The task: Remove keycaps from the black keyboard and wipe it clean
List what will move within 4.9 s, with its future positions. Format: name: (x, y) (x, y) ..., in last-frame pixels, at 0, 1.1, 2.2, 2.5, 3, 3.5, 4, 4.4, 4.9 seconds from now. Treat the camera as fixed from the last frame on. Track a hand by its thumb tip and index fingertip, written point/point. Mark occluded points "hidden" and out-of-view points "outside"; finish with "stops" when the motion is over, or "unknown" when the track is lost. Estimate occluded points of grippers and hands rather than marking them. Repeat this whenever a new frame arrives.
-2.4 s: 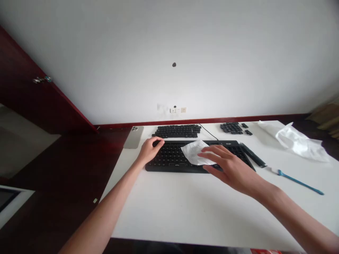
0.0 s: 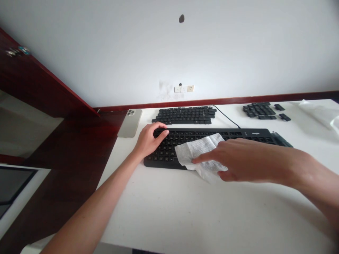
white cleaning wipe: (201, 155) hidden (195, 155) (184, 151) (183, 153) (183, 153) (183, 154) (187, 155) (190, 155)

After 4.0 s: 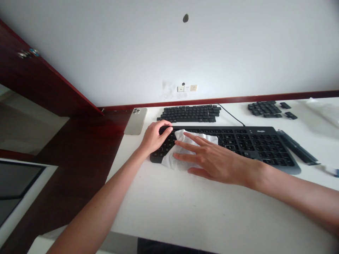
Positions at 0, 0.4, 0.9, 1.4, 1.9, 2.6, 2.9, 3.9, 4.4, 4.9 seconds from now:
white cleaning wipe: (188, 150) (191, 151) (194, 151) (195, 151) (204, 151) (214, 145) (212, 148) (215, 156) (213, 156) (210, 157)
right hand: (190, 169)/(174, 156) (194, 172)/(177, 157) (200, 170)/(181, 157) (201, 171)/(181, 158) (209, 164)/(197, 162) (215, 145)/(209, 144) (209, 148)/(207, 152) (240, 172)/(206, 159) (241, 169)/(204, 161) (217, 169)/(203, 161)

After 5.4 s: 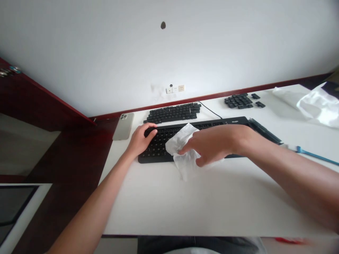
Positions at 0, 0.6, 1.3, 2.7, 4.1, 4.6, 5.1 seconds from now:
white cleaning wipe: (187, 150) (191, 150) (190, 150) (193, 137) (188, 149) stops
blue toothbrush: (315, 156) (315, 156) (315, 156) (315, 156) (315, 156) (324, 166) (275, 110)
right hand: (198, 160)/(179, 152) (200, 159)/(181, 152) (201, 159)/(181, 151) (198, 159)/(180, 137) unknown

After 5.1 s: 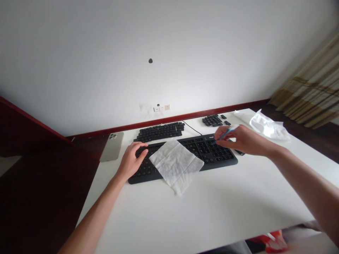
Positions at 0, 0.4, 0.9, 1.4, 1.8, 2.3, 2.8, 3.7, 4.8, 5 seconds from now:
white cleaning wipe: (176, 165) (176, 165) (171, 166) (163, 162) (161, 163) (160, 163) (163, 164) (161, 162) stops
blue toothbrush: (226, 133) (220, 123) (265, 141) (267, 142) stops
black keycap puller tool: (239, 151) (239, 151) (239, 151) (239, 151) (234, 141) (236, 136) (230, 131) (206, 132) (229, 134) (231, 132)
left hand: (147, 149)/(148, 147) (153, 152)/(155, 148) (167, 175)/(175, 165) (170, 174)/(175, 165) (169, 173)/(174, 165) (171, 173)/(175, 164) (162, 159)/(165, 156) (212, 137)/(207, 137) (213, 141)/(207, 141) (214, 139)/(208, 141)
right hand: (215, 140)/(218, 142) (214, 127)/(211, 129) (257, 143)/(256, 144) (260, 142)/(260, 142) (235, 145)/(231, 141) (236, 139)/(234, 136) (225, 133)/(224, 132) (209, 137)/(206, 137) (221, 126)/(212, 138) (225, 123)/(215, 138)

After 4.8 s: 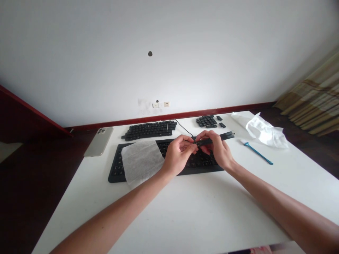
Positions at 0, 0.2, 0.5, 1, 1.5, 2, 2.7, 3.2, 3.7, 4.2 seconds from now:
black keycap puller tool: (213, 139) (216, 137) (208, 135) (209, 139) (210, 138) (207, 141) (210, 142) (210, 144) (206, 156) (209, 151)
left hand: (199, 145)/(194, 144) (199, 143)/(194, 144) (193, 141)/(187, 137) (198, 167)/(189, 165) (197, 170)/(190, 158) (195, 167)/(190, 160) (195, 166)/(191, 160) (195, 166)/(191, 159) (195, 166)/(188, 159) (193, 160)/(189, 160)
right hand: (209, 129)/(199, 141) (213, 126)/(202, 141) (197, 137)/(195, 144) (198, 150)/(195, 149) (197, 152)/(196, 151) (199, 153)/(207, 160) (197, 150)/(200, 153) (195, 152)/(195, 153) (193, 159)/(191, 160) (188, 150)/(193, 161)

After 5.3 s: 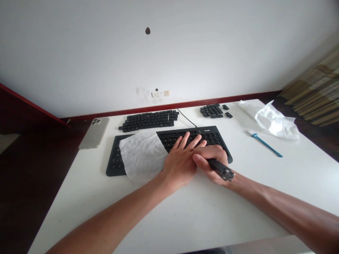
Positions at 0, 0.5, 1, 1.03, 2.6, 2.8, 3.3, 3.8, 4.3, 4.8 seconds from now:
black keycap puller tool: (220, 169) (220, 169) (224, 151) (224, 151) (236, 144) (212, 147) (214, 134) (230, 115) (227, 117) (227, 118)
small black keycap: hidden hidden hidden hidden hidden hidden (202, 137) (219, 120) stops
left hand: (200, 158)/(206, 142) (202, 157)/(206, 143) (201, 157)/(203, 143) (201, 156)/(202, 144) (210, 163)/(201, 133) (210, 169)/(197, 130) stops
right hand: (194, 155)/(207, 169) (195, 154)/(206, 170) (198, 147)/(205, 159) (198, 147)/(205, 159) (206, 138)/(215, 147) (200, 154)/(200, 150) (206, 138)/(205, 136) (219, 121)/(223, 120) stops

